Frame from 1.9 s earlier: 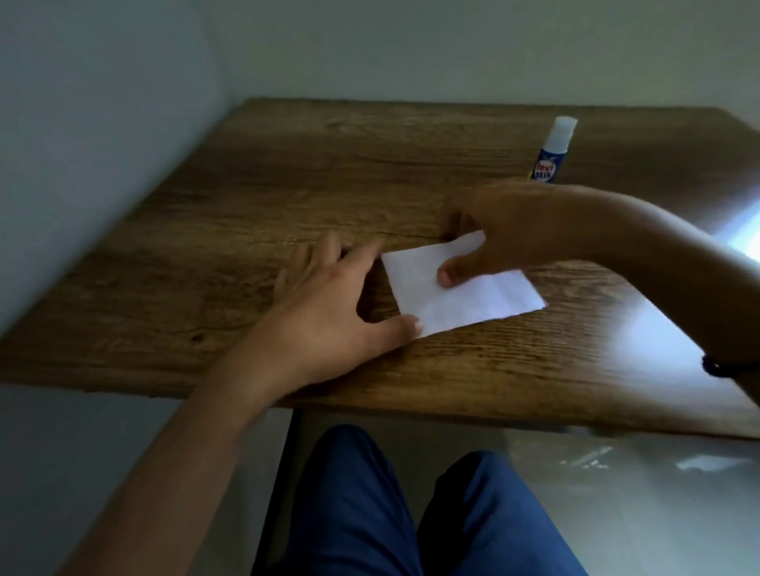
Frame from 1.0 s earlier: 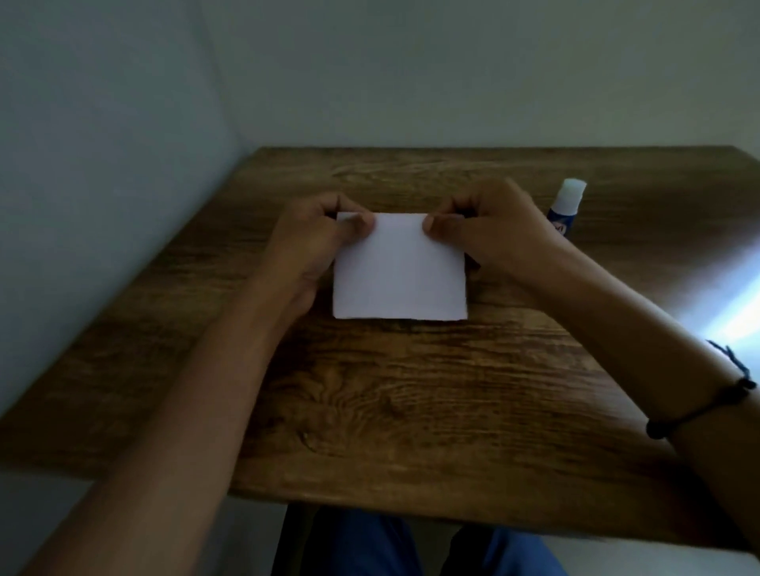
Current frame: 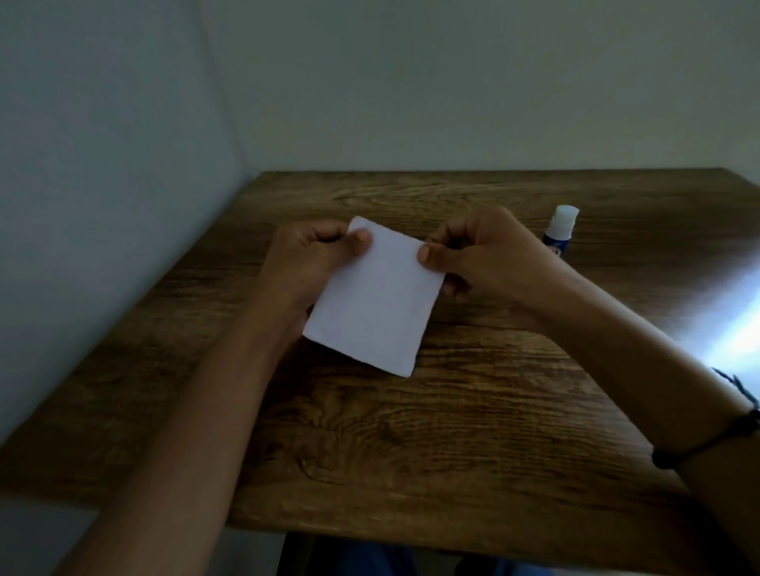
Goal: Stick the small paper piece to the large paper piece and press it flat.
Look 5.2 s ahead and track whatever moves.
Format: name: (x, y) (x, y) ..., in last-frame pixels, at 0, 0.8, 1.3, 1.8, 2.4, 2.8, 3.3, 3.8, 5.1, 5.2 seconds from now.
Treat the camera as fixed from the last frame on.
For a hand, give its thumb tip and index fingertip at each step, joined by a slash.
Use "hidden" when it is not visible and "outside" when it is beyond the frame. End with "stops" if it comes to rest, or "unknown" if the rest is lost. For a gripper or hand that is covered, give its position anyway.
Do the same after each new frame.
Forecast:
white paper piece: (378, 295) (413, 331) (407, 295) (403, 335) (430, 300) (397, 296) (396, 325) (374, 259) (389, 269) (397, 276)
left hand: (373, 232)/(381, 236) (411, 262)/(410, 276) (344, 275)/(355, 289) (412, 271)/(417, 286) (377, 267)/(393, 275) (371, 240)/(377, 248) (387, 283)/(396, 290) (360, 241)/(365, 233) (345, 248)/(358, 228) (359, 258)/(371, 239)
right hand: (414, 248)/(418, 262) (399, 252)/(403, 266) (430, 225)/(431, 241) (396, 247)/(397, 262) (434, 214)/(437, 242) (400, 255)/(403, 270) (400, 254)/(406, 278) (414, 247)/(413, 224) (426, 285)/(417, 271) (435, 282)/(426, 267)

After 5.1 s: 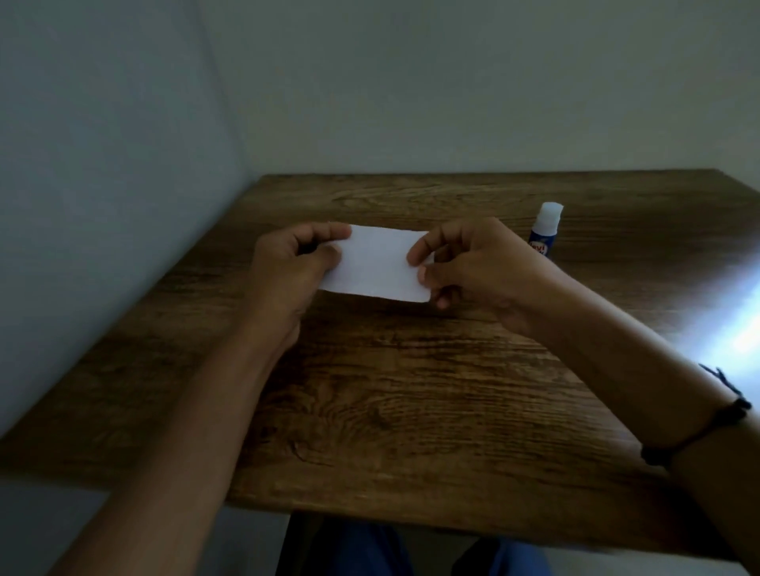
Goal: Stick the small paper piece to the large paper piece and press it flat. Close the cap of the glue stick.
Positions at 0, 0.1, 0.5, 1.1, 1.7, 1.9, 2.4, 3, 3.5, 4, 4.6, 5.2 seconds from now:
white paper piece: (378, 262) (386, 269) (401, 299) (413, 292) stops
blue glue stick: (541, 241) (541, 241) (541, 241) (541, 241) (547, 243) (540, 217) (523, 211) (510, 193) (508, 190) (513, 186) stops
left hand: (339, 244)/(351, 224) (352, 254)/(363, 235) (375, 290)/(381, 266) (379, 273)/(392, 258) (547, 230)/(548, 214) (533, 207)/(528, 195) (504, 202)/(516, 194) (488, 190)/(501, 188) (487, 184)/(499, 182) (495, 178)/(515, 177) (499, 173)/(519, 173) (501, 172)/(518, 172)
right hand: (416, 279)/(407, 266) (425, 276)/(416, 262) (433, 296)/(422, 271) (444, 259)/(440, 265) (535, 240)/(533, 240) (528, 220)/(522, 224) (511, 228)/(500, 248) (486, 237)/(493, 240) (486, 231)/(488, 229) (494, 224)/(494, 235) (490, 240)/(495, 234) (506, 230)/(491, 242)

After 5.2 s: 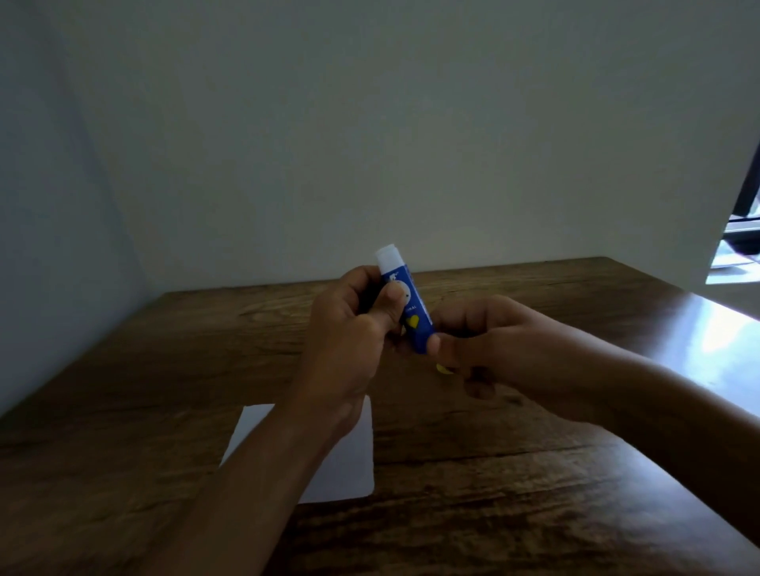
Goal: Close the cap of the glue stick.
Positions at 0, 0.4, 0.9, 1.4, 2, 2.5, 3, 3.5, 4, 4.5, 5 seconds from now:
blue glue stick: (406, 299) (412, 303) (415, 303) stops
left hand: (402, 278)/(418, 278) (408, 281)/(424, 278) (409, 281)/(427, 279) (412, 281)/(432, 281) (410, 277)/(434, 280) (412, 281)/(432, 281) (414, 281)/(431, 279) (414, 282)/(431, 278) (412, 282)/(429, 278) (411, 283)/(429, 273) (412, 280)/(426, 272)
right hand: (417, 342)/(403, 358) (417, 341)/(408, 356) (416, 355)/(415, 358) (424, 362)/(415, 359) (421, 351)/(409, 358) (423, 348)/(413, 358) (422, 345)/(417, 356) (420, 370)/(409, 355) (418, 371)/(410, 350) (423, 374)/(405, 358) (419, 358)/(403, 359)

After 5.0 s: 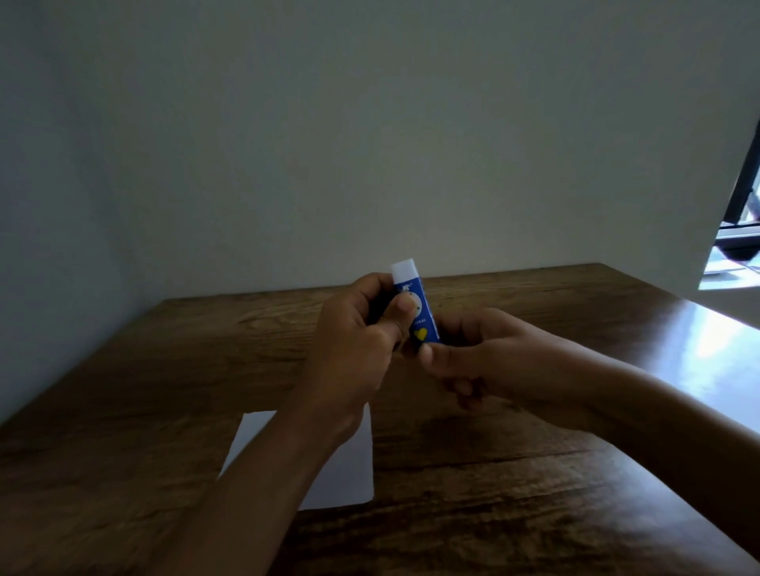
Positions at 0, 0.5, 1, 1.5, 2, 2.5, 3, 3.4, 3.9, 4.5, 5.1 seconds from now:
blue glue stick: (417, 312) (415, 315) (414, 314) (421, 331) (431, 343) (436, 360) (442, 345) (428, 347) (432, 366) (432, 366) (441, 390)
yellow glue stick cap: (442, 371) (442, 371) (442, 371) (448, 364) (458, 284) (444, 314) (439, 319) (431, 299) (427, 325) (426, 325) (457, 330)
left hand: (410, 288)/(424, 281) (410, 289)/(427, 283) (410, 287)/(426, 281) (427, 306)/(430, 297) (439, 319)/(443, 297) (452, 344)/(452, 326) (458, 340)/(448, 333) (446, 325)/(448, 315) (447, 350)/(445, 337) (446, 351)/(448, 337) (456, 364)/(456, 358)
right hand: (417, 366)/(402, 366) (417, 354)/(403, 367) (426, 319)/(423, 338) (448, 363)/(423, 338) (458, 282)/(461, 258) (445, 313)/(429, 290) (438, 319)/(434, 303) (430, 306)/(424, 291) (434, 336)/(407, 303) (431, 335)/(406, 304) (418, 330)/(418, 337)

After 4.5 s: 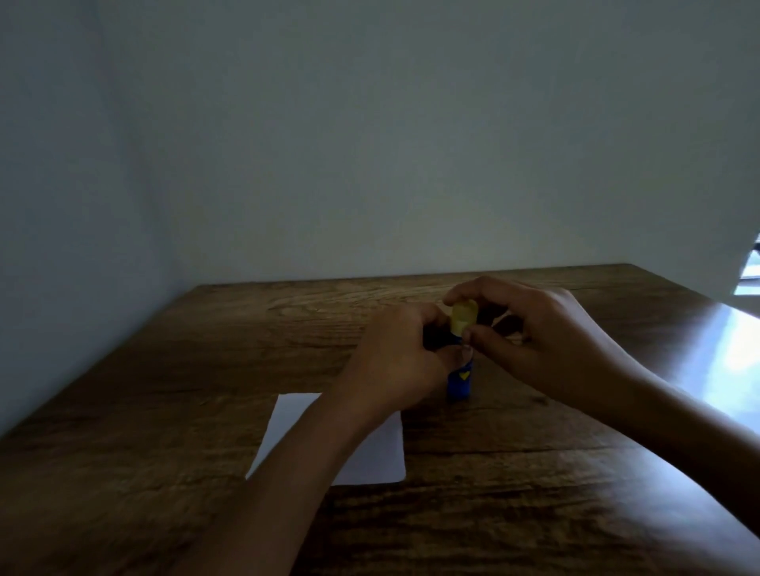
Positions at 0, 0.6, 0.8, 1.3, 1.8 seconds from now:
blue glue stick: (461, 359) (469, 382) (465, 360) (471, 365) (472, 364)
yellow glue stick cap: (463, 317) (494, 322) (474, 319) (471, 328) (473, 317)
left hand: (476, 345)/(478, 331) (485, 357)/(485, 352) (486, 350)/(471, 343) (487, 353)/(481, 339) (437, 340)/(458, 335)
right hand: (462, 328)/(439, 297) (449, 323)/(449, 330) (468, 305)/(452, 293) (454, 313)/(465, 307) (448, 324)/(451, 290)

